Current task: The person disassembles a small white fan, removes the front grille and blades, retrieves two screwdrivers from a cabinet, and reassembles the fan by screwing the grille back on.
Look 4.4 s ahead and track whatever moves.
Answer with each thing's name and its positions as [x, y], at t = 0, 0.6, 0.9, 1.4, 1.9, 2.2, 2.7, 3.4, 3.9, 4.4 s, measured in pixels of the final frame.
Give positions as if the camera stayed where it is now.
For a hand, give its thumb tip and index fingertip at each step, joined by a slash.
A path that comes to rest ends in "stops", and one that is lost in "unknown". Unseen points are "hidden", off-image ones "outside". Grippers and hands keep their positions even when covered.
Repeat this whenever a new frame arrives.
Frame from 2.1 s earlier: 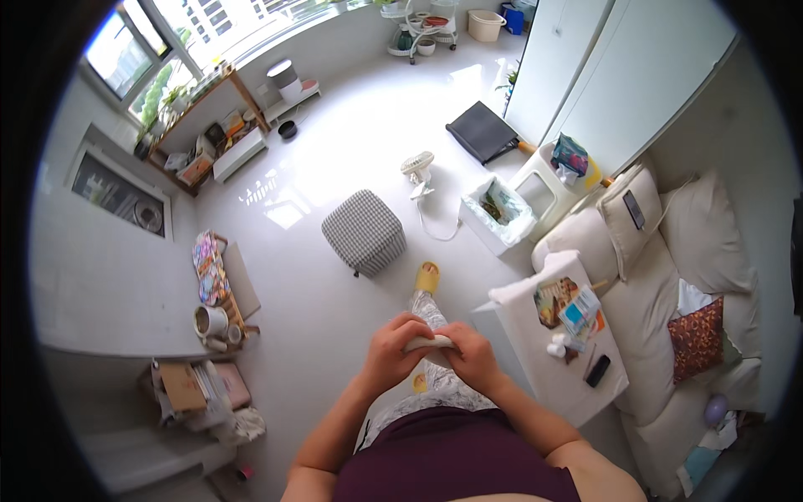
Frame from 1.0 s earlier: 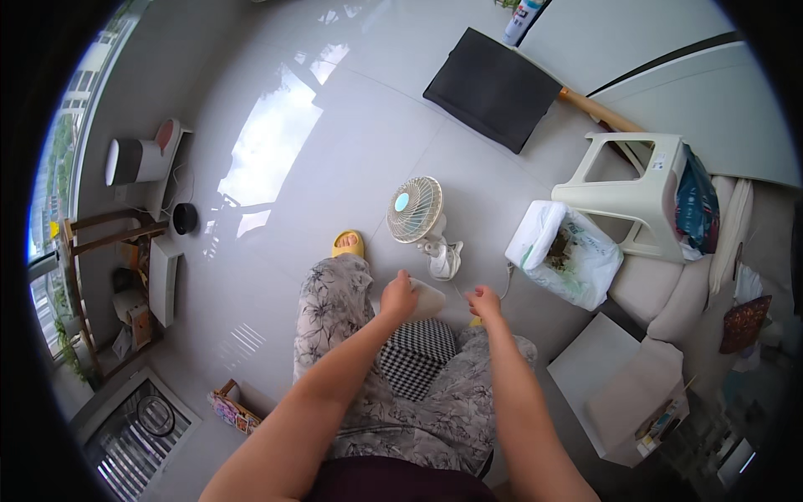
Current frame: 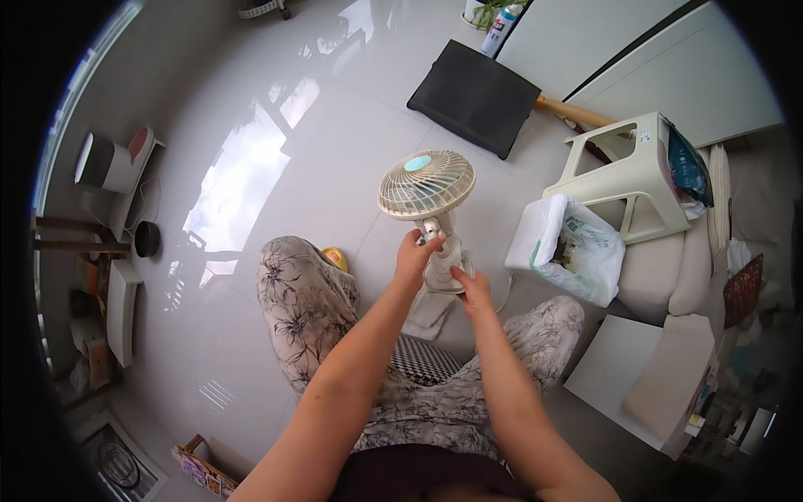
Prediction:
small white clip fan with blue blades: [433, 216] [466, 212] [466, 206] [465, 226] [455, 227] [460, 225] [445, 224] [457, 239] [435, 227] [411, 216]
round white front fan grille: [425, 179] [467, 146] [455, 121] [471, 137] hidden hidden hidden [481, 189] [466, 205] [441, 209]
left hand: [444, 238]/[427, 232] [457, 217]/[456, 198] [431, 213]/[439, 200] [431, 233]/[439, 215] [421, 215]/[445, 219] [415, 221]/[448, 223] [390, 234]/[421, 225] [442, 249]/[444, 223] [425, 230]/[426, 215] [408, 223]/[409, 212]
right hand: [453, 268]/[454, 263] [475, 307]/[469, 309] [580, 295]/[578, 289] [582, 168]/[584, 162] [508, 145]/[507, 123] [536, 113]/[527, 100] [560, 142]/[541, 136] [503, 196]/[505, 165] [463, 226]/[464, 170] [450, 214]/[464, 206]

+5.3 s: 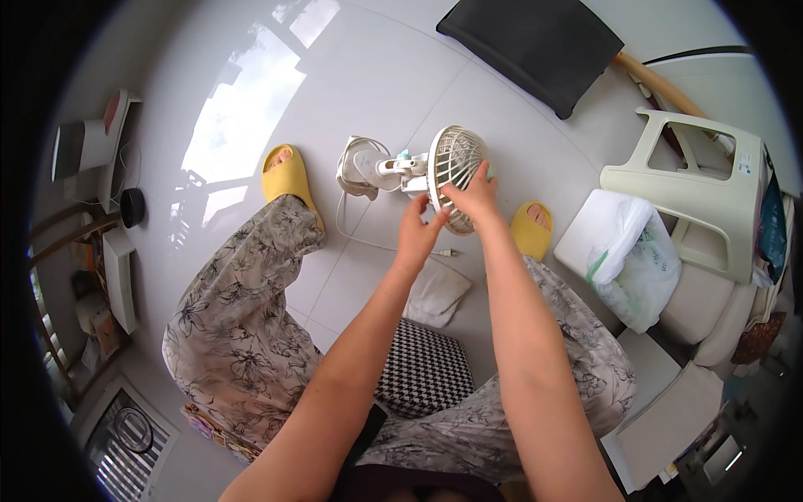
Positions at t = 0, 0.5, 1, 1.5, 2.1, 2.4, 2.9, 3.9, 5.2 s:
small white clip fan with blue blades: [414, 174] [416, 176] [413, 172] [408, 170] [407, 166] [411, 167] [427, 182] [450, 154] [446, 165]
round white front fan grille: [462, 177] [462, 178] [458, 176] [453, 179] [449, 178] [452, 180] [473, 203] [495, 190] [476, 200]
left hand: [445, 211]/[430, 196] [449, 212]/[439, 201] [435, 198]/[436, 189] [413, 180]/[420, 175] [431, 198]/[415, 168] [429, 202]/[412, 173] [457, 213]/[429, 177] [475, 216]/[463, 203] [444, 189]/[443, 181]
right hand: [443, 187]/[490, 162] [445, 194]/[488, 165] [440, 182]/[485, 157] [439, 184]/[479, 165] [429, 176]/[457, 167] [426, 178]/[448, 170] [470, 190]/[467, 195] [489, 204]/[480, 196] [454, 192]/[488, 202]

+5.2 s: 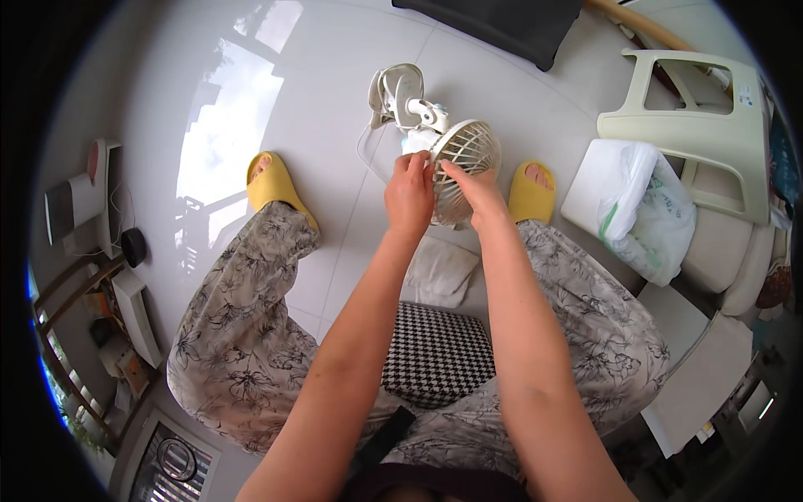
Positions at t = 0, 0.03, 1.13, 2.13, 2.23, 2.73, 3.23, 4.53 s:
small white clip fan with blue blades: [428, 138] [428, 137] [424, 132] [425, 134] [426, 134] [427, 141] [425, 142] [417, 117]
round white front fan grille: [467, 169] [467, 169] [464, 163] [445, 184] [443, 186] [480, 200] [535, 161] [512, 113]
left hand: [429, 164]/[427, 156] [428, 163]/[426, 156] [426, 167]/[422, 153] [413, 153]/[416, 146] [406, 151]/[413, 145] [405, 190]/[390, 171] [401, 197]/[397, 176] [382, 153]/[394, 150]
right hand: [442, 165]/[483, 169] [443, 165]/[482, 167] [440, 166]/[462, 148] [433, 203]/[441, 183] [438, 210]/[446, 189] [497, 234]/[500, 215] [573, 200]/[579, 177] [499, 129]/[505, 125]

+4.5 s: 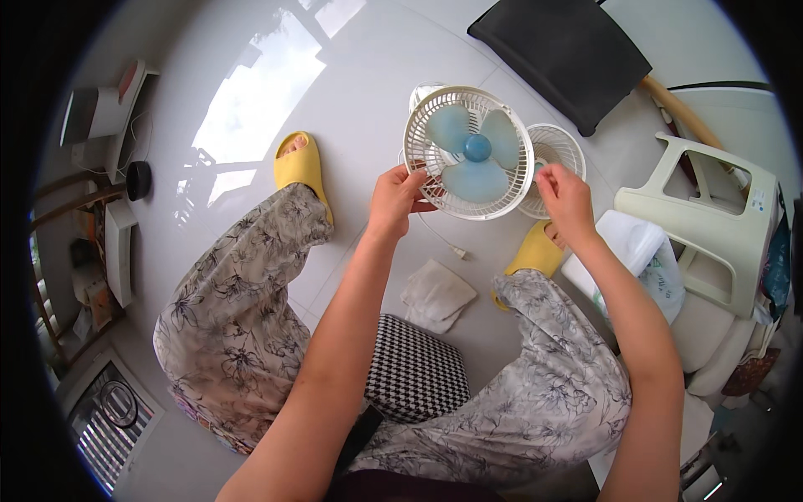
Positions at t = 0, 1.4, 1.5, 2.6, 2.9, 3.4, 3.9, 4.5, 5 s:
small white clip fan with blue blades: [465, 149] [457, 165] [456, 166] [450, 168] [455, 168] [456, 168] [467, 183] [492, 203] [481, 193]
left hand: [424, 173]/[434, 173] [452, 204]/[449, 193] [452, 207]/[450, 194] [438, 211]/[440, 195] [439, 210]/[438, 201] [431, 206]/[429, 190] [425, 159]/[427, 165] [461, 167]/[467, 172] [452, 159]/[445, 162]
right hand: [535, 182]/[541, 181] [505, 204]/[508, 202] [503, 207]/[504, 207] [527, 201]/[503, 202] [489, 198]/[477, 211] [466, 214]/[480, 203] [480, 223]/[493, 212] [521, 235]/[515, 227] [517, 225]/[512, 215]

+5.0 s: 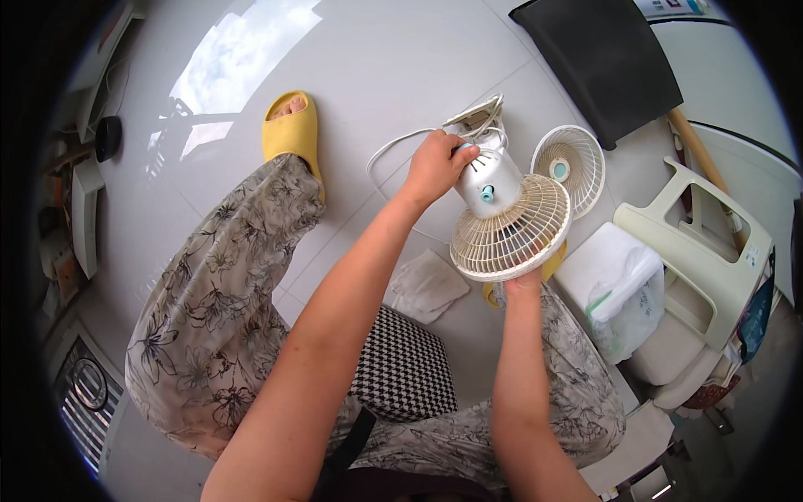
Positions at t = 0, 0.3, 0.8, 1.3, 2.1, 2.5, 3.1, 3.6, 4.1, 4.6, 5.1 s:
small white clip fan with blue blades: [498, 192] [493, 193] [467, 183] [442, 181] [449, 182] [529, 233] [542, 418] [532, 403] [537, 454] [562, 454] [528, 378]
left hand: [475, 151]/[464, 151] [465, 157]/[458, 155] [435, 150]/[436, 150] [418, 142]/[423, 146] [408, 144]/[419, 145] [444, 142]/[474, 136] [273, 314]/[433, 236] outside/[539, 451] outside/[430, 501] outside [266, 232]/[411, 142]
right hand: [529, 232]/[523, 218] [532, 229]/[520, 215] [490, 221]/[489, 209] [471, 212]/[452, 219] [469, 237]/[490, 214] [546, 327]/[578, 337] [534, 450]/[594, 445] [549, 386]/[518, 366] [565, 459]/[551, 400] [523, 463]/[609, 394] [554, 456]/[600, 362]

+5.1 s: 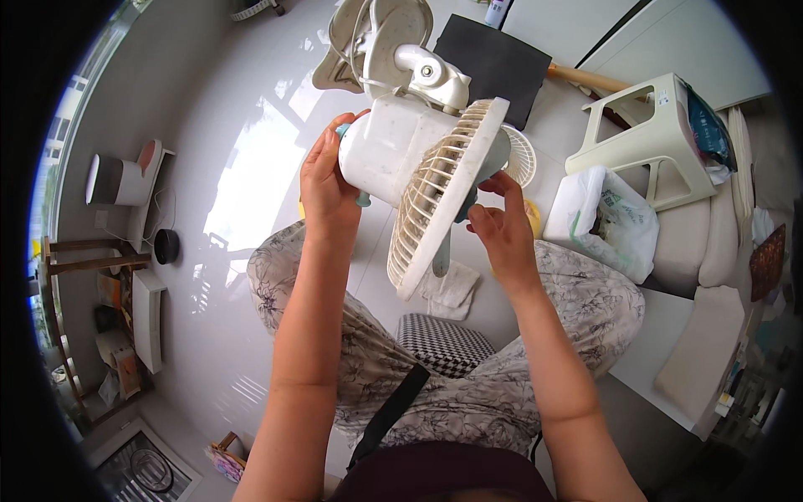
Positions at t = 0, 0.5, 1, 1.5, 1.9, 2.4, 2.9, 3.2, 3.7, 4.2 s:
small white clip fan with blue blades: [410, 159] [425, 189] [438, 202] [425, 204] [423, 206] [431, 197] [436, 195] [438, 212] [445, 239] [450, 251]
left hand: [332, 131]/[351, 119] [382, 170]/[394, 164] [395, 177]/[412, 176] [411, 180]/[399, 180] [389, 183]/[382, 185] [394, 177]/[390, 178] [411, 201]/[410, 186] [415, 215]/[415, 213] [417, 228]/[432, 237] [414, 252]/[436, 251]
right hand: [472, 205]/[486, 174] [473, 187]/[441, 222] [455, 203]/[464, 210] [420, 207]/[453, 184] [410, 214]/[432, 170] [423, 205]/[434, 160] [427, 203]/[458, 171] [433, 224]/[448, 182] [440, 250]/[439, 209] [444, 254]/[430, 228]

